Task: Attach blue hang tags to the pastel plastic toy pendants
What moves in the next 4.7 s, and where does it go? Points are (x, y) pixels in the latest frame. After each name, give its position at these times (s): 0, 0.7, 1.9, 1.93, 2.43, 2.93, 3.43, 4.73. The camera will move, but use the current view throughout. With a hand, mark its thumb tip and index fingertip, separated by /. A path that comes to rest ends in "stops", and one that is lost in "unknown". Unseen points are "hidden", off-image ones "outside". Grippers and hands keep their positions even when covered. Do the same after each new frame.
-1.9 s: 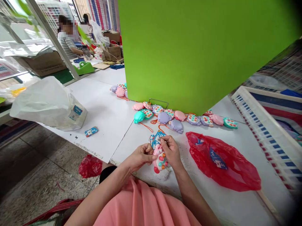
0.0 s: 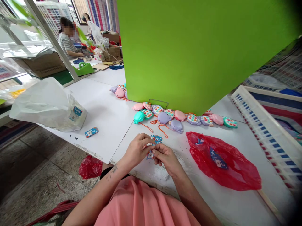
pink toy pendant with orange cord: hidden hidden (151, 145) (151, 145) (146, 154) (150, 154) (146, 159) hidden
bundle of white plastic tag fasteners: (162, 173) (162, 173) (162, 173) (162, 173) (162, 173) (162, 173) (162, 173) (164, 167)
left hand: (154, 145)/(156, 143) (160, 159)/(164, 160) (152, 148)/(151, 149) (152, 148)/(151, 149) (149, 147)/(152, 145) (151, 147)/(151, 146) (152, 151)/(151, 152) (156, 168)/(158, 162)

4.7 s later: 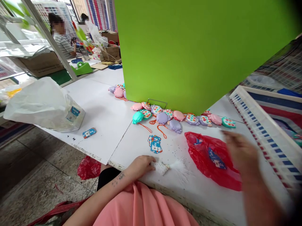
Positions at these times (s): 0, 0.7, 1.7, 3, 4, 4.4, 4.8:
left hand: (154, 169)/(156, 163) (149, 157)/(149, 164) (140, 146)/(137, 153) (152, 141)/(149, 140) (152, 146)/(152, 141) (152, 154)/(158, 148) (152, 150)/(153, 150)

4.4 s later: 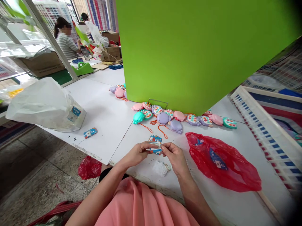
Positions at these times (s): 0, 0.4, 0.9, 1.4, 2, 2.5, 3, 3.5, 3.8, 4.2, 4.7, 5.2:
teal toy pendant with orange cord: (139, 117) (139, 117) (139, 117) (139, 117) (139, 117) (139, 117) (139, 117) (136, 118) (158, 148) (163, 148) (165, 148) (153, 147)
blue hang tag: (155, 147) (156, 151) (156, 155) (156, 156) (157, 153) (154, 156) (158, 153) (166, 148) (166, 132) (170, 132) (173, 132) (167, 138)
left hand: (153, 154)/(159, 148) (153, 150)/(154, 150) (155, 149)/(154, 151) (155, 148)/(153, 150) (154, 148)/(153, 148) (155, 151)/(156, 152) (151, 134)/(151, 128) (139, 122)/(137, 120) (157, 150)/(156, 149) (162, 159)/(159, 149) (159, 152)/(157, 155) (148, 141)/(147, 146)
right hand: (161, 146)/(161, 147) (161, 148)/(158, 148) (158, 149)/(157, 151) (157, 150)/(156, 153) (157, 152)/(160, 149) (158, 150)/(156, 149) (160, 151)/(160, 153) (168, 147)/(168, 149) (169, 133)/(168, 133) (173, 133)/(172, 133) (175, 133)/(175, 133) (167, 140)/(166, 140)

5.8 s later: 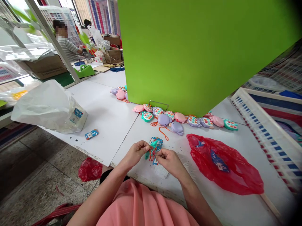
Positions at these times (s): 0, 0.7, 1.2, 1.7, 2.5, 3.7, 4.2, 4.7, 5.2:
teal toy pendant with orange cord: (151, 149) (148, 146) (146, 144) (146, 149) (148, 159) (148, 162) hidden hidden hidden
left hand: (152, 147)/(150, 150) (156, 154)/(163, 149) (160, 163)/(163, 165) (152, 150)/(152, 149) (150, 149)/(150, 149) (153, 152)/(153, 152) (156, 176)/(160, 160) (153, 165)/(154, 167) (150, 150)/(150, 154)
right hand: (157, 156)/(157, 160) (153, 151)/(153, 153) (154, 152)/(153, 153) (155, 150)/(153, 150) (156, 151)/(154, 152) (156, 152)/(154, 154) unknown

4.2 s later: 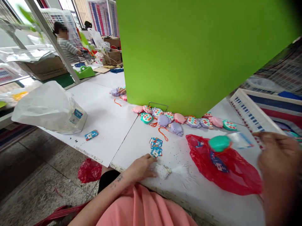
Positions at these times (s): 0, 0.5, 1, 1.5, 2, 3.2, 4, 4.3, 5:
blue hang tag: hidden hidden hidden hidden (158, 151) (154, 144) (156, 148) stops
left hand: (156, 176)/(159, 161) (153, 166)/(154, 168) (149, 150)/(150, 154) (154, 150)/(153, 154) (157, 151)/(156, 155) (155, 148)/(154, 148) (159, 153)/(157, 152) (160, 153)/(158, 151) (158, 151)/(156, 152)

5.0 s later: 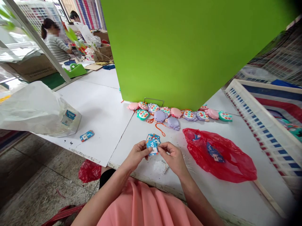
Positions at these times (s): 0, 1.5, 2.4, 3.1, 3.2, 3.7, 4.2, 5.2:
blue hang tag: (152, 146) (155, 158) (161, 153) (160, 155) (164, 154) (156, 149) (162, 148) (159, 150)
pink toy pendant with orange cord: (143, 106) (143, 106) hidden (141, 126) (140, 134) (148, 165) (153, 168) (144, 165)
pale pink toy pendant with orange cord: (133, 107) (133, 107) (131, 111) (132, 118) stops
teal toy pendant with colorful buttons: (143, 115) (143, 115) (143, 115) (144, 143) (145, 146) (142, 143) stops
left hand: (154, 148)/(153, 149) (156, 150)/(158, 152) (148, 116)/(145, 109) (133, 123)/(136, 124) (130, 130)/(134, 132) (140, 159)/(144, 158) (145, 163)/(150, 163) (137, 160)/(139, 161)
right hand: (159, 148)/(158, 149) (158, 152)/(156, 155) (162, 150)/(162, 152) (162, 151)/(162, 151) (163, 149)/(163, 150) (159, 146)/(158, 146) (164, 147)/(163, 146) (163, 148)/(162, 147)

